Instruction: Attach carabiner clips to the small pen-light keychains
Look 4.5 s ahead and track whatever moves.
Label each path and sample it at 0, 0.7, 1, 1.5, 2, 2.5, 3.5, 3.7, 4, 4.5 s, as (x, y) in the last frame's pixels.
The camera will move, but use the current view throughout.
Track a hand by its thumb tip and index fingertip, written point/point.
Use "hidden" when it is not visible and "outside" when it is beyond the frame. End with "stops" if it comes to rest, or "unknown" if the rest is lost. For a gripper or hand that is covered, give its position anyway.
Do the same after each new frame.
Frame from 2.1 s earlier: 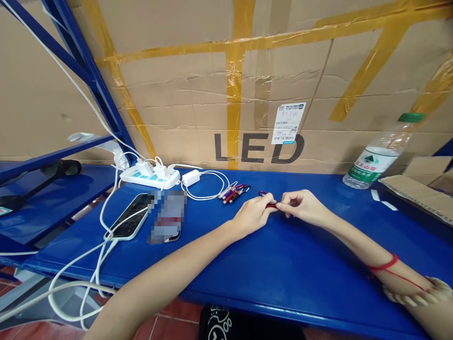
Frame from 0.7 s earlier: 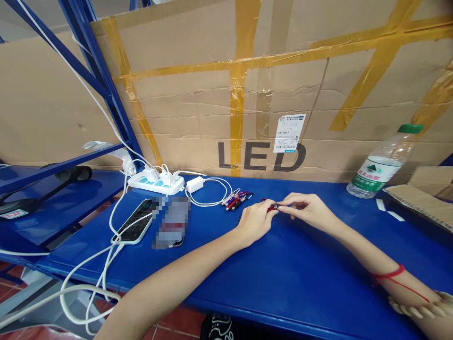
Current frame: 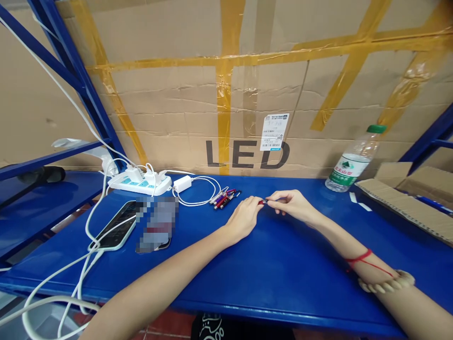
red pen-light keychain: (261, 202) (262, 206) (262, 205) (261, 204) (261, 204) (255, 200) (269, 215) (268, 216) (263, 212) (248, 200)
left hand: (262, 205)/(265, 205) (262, 208)/(265, 205) (262, 207)/(264, 203) (262, 206)/(265, 206) (261, 206)/(265, 204) (253, 200)/(256, 197) (263, 217)/(272, 214) (263, 219)/(272, 215) (260, 215)/(266, 212) (248, 200)/(255, 202)
right hand: (267, 204)/(266, 204) (261, 208)/(270, 213) (261, 207)/(270, 212) (262, 204)/(269, 209) (261, 203)/(268, 209) (264, 206)/(261, 199) (259, 239)/(250, 217) (257, 245)/(249, 218) (255, 255)/(248, 219) (263, 212)/(259, 197)

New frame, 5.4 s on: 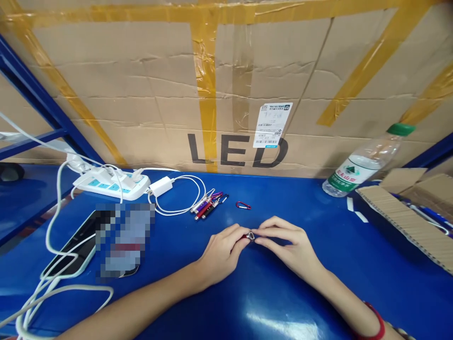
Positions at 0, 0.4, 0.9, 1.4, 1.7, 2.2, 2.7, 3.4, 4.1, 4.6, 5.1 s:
red pen-light keychain: (248, 236) (250, 242) (252, 247) (250, 248) (250, 242) (250, 241) (250, 242) (248, 241) (251, 249) stops
left hand: (245, 238)/(252, 240) (250, 242)/(255, 244) (251, 249)/(253, 251) (249, 247)/(253, 246) (249, 243)/(254, 240) (252, 245)/(256, 240) (252, 245)/(255, 239) (249, 242)/(252, 242) (252, 248)/(248, 254) (252, 247)/(251, 248) (251, 247)/(254, 247)
right hand: (258, 239)/(250, 234) (259, 244)/(254, 246) (259, 246)/(260, 257) (251, 249)/(265, 257) (253, 244)/(263, 251) (255, 242)/(261, 245) (253, 241)/(260, 245) (257, 243)/(255, 246) (253, 251)/(269, 257) (253, 245)/(271, 254) (255, 248)/(263, 253)

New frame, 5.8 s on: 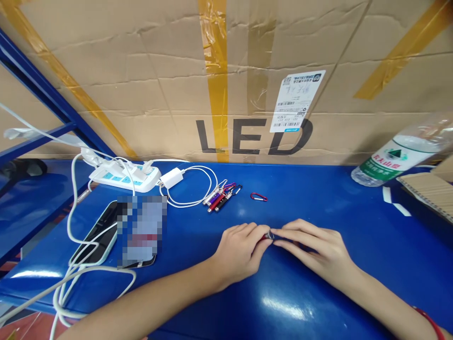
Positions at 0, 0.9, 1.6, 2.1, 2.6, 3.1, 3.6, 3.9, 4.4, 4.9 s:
left hand: (269, 238)/(269, 235) (271, 241)/(273, 236) (270, 246)/(271, 248) (270, 243)/(269, 248) (273, 243)/(272, 237) (270, 241)/(271, 234) (266, 237)/(269, 234) (266, 238)/(269, 234) (265, 235)/(269, 232) (267, 238)/(270, 238)
right hand: (282, 242)/(273, 233) (280, 243)/(274, 240) (279, 245)/(286, 256) (272, 243)/(290, 254) (270, 239)/(287, 250) (271, 238)/(281, 247) (274, 242)/(275, 243) (276, 241)/(273, 233) (278, 238)/(270, 229) (278, 240)/(274, 242)

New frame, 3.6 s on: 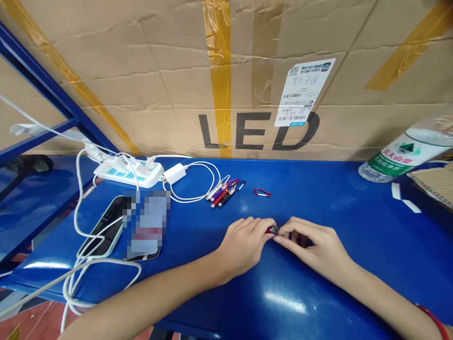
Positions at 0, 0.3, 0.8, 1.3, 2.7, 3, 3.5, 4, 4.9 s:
right hand: (278, 237)/(279, 238) (280, 236)/(278, 228) (283, 233)/(274, 224) (283, 235)/(278, 237) (281, 230)/(275, 226) stops

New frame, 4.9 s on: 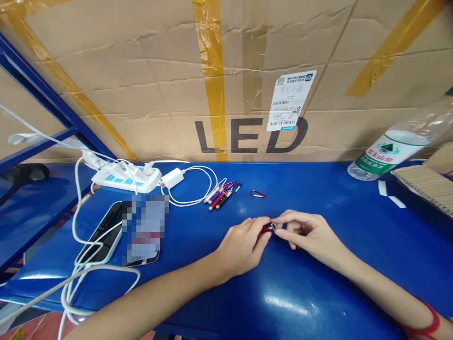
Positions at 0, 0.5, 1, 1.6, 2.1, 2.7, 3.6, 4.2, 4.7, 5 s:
red pen-light keychain: (267, 228) (267, 228) (265, 225) (268, 233) (270, 239) (270, 234) (270, 233) (266, 229) stops
left hand: (268, 234)/(272, 225) (268, 233)/(272, 227) (265, 230)/(270, 223) (268, 238)/(269, 237) (269, 239)/(268, 241) (271, 237)/(271, 233) (272, 239)/(271, 231) (266, 232)/(268, 226) stops
right hand: (275, 232)/(270, 225) (276, 232)/(271, 225) (275, 229)/(269, 221) (277, 235)/(279, 242) (271, 238)/(290, 248) (268, 236)/(284, 243) (266, 234)/(285, 247) (271, 232)/(273, 229) (272, 235)/(272, 233) (273, 237)/(275, 239)

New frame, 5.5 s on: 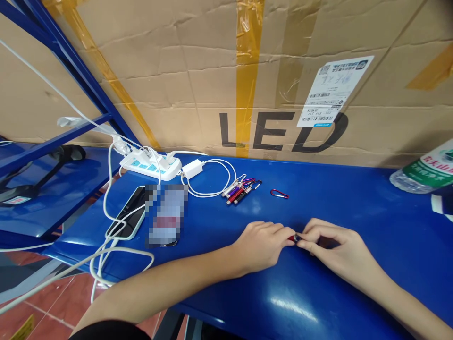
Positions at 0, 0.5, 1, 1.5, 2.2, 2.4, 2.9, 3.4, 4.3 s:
red pen-light keychain: (292, 238) (292, 238) (293, 236) (291, 233) (292, 237) (294, 237) (290, 234) (291, 226) (297, 242)
left hand: (291, 240)/(290, 240) (292, 240)/(290, 236) (294, 239)/(291, 234) (293, 236)/(292, 234) (289, 238)/(292, 233) (291, 239)/(298, 229) (293, 238)/(291, 235) (289, 228)/(290, 231) (297, 245)/(296, 245)
right hand: (294, 242)/(307, 252) (294, 237)/(310, 252) (301, 239)/(302, 243) (300, 237)/(300, 237) (295, 235)/(309, 250) (295, 235)/(309, 249) (295, 232)/(306, 247) (300, 234)/(296, 229) (308, 243)/(307, 252)

